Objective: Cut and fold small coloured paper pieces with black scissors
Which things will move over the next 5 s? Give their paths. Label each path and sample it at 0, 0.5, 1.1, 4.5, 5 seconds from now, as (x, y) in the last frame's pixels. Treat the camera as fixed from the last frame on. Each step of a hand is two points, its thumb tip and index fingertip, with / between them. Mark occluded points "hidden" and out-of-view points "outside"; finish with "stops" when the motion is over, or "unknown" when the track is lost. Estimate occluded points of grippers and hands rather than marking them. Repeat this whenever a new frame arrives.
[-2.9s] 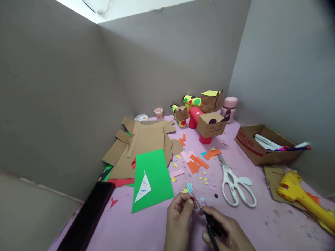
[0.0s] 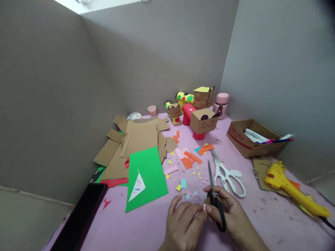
black-handled scissors: (214, 198) (214, 200) (215, 200) (216, 219) (233, 225)
pink paper strip: (171, 169) (171, 169) (171, 169) (176, 239) (191, 249)
small pink paper scrap: (205, 208) (203, 206) (200, 204) (192, 196) (192, 196)
left hand: (199, 216)/(211, 216) (204, 209)/(203, 206) (202, 205)/(203, 206) (172, 237)/(175, 238) (180, 249)/(189, 249)
right hand: (201, 208)/(204, 193) (202, 207)/(204, 193) (203, 205)/(203, 192) (235, 233)/(213, 214) (256, 236)/(235, 218)

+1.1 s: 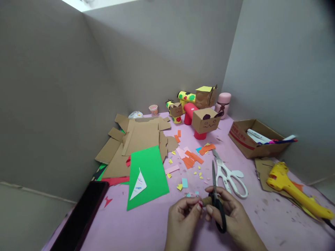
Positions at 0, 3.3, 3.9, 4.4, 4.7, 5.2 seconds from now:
black-handled scissors: (216, 199) (217, 218) (234, 225) (237, 232) stops
pink paper strip: (172, 169) (177, 236) (192, 247) outside (193, 247) (191, 247)
small pink paper scrap: (202, 203) (193, 195) stops
left hand: (204, 204)/(204, 206) (173, 235)/(176, 237) (181, 248)/(190, 247) outside/(193, 250) outside/(189, 250) outside
right hand: (205, 204)/(205, 191) (236, 233)/(214, 214) (257, 237)/(236, 218) unknown

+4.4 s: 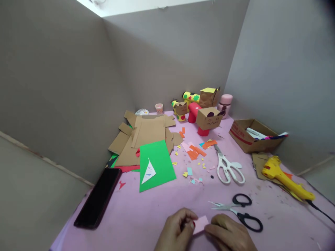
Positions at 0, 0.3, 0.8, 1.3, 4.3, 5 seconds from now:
pink paper strip: (200, 224) (196, 220) (195, 221) (194, 219) (201, 177) (198, 180)
left hand: (191, 222)/(197, 221) (190, 236)/(193, 222) (190, 222)/(191, 226) (184, 219)/(187, 226) (197, 170)/(195, 172) (193, 172)/(193, 183)

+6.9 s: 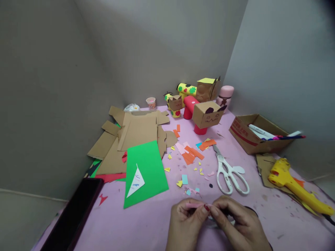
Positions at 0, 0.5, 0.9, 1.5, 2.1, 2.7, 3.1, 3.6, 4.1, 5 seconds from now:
pink paper strip: (199, 206) (205, 201) (205, 201) (205, 192) (202, 201) (199, 195) (221, 179) (215, 179) (213, 181) (211, 184)
left hand: (211, 206)/(210, 215) (199, 198)/(202, 207) (199, 196)/(203, 204) (191, 190)/(194, 196) (198, 196)/(201, 208) (201, 200)/(200, 199) (167, 177)/(169, 175) (181, 191)/(187, 193) (179, 181)/(186, 181) (170, 181)/(173, 173)
right hand: (211, 208)/(213, 221) (214, 204)/(216, 217) (214, 204)/(215, 215) (217, 195)/(217, 205) (209, 201)/(210, 213) (210, 196)/(209, 207) (226, 185)/(225, 191) (224, 187)/(223, 192) (222, 188)/(220, 194) (220, 189)/(217, 196)

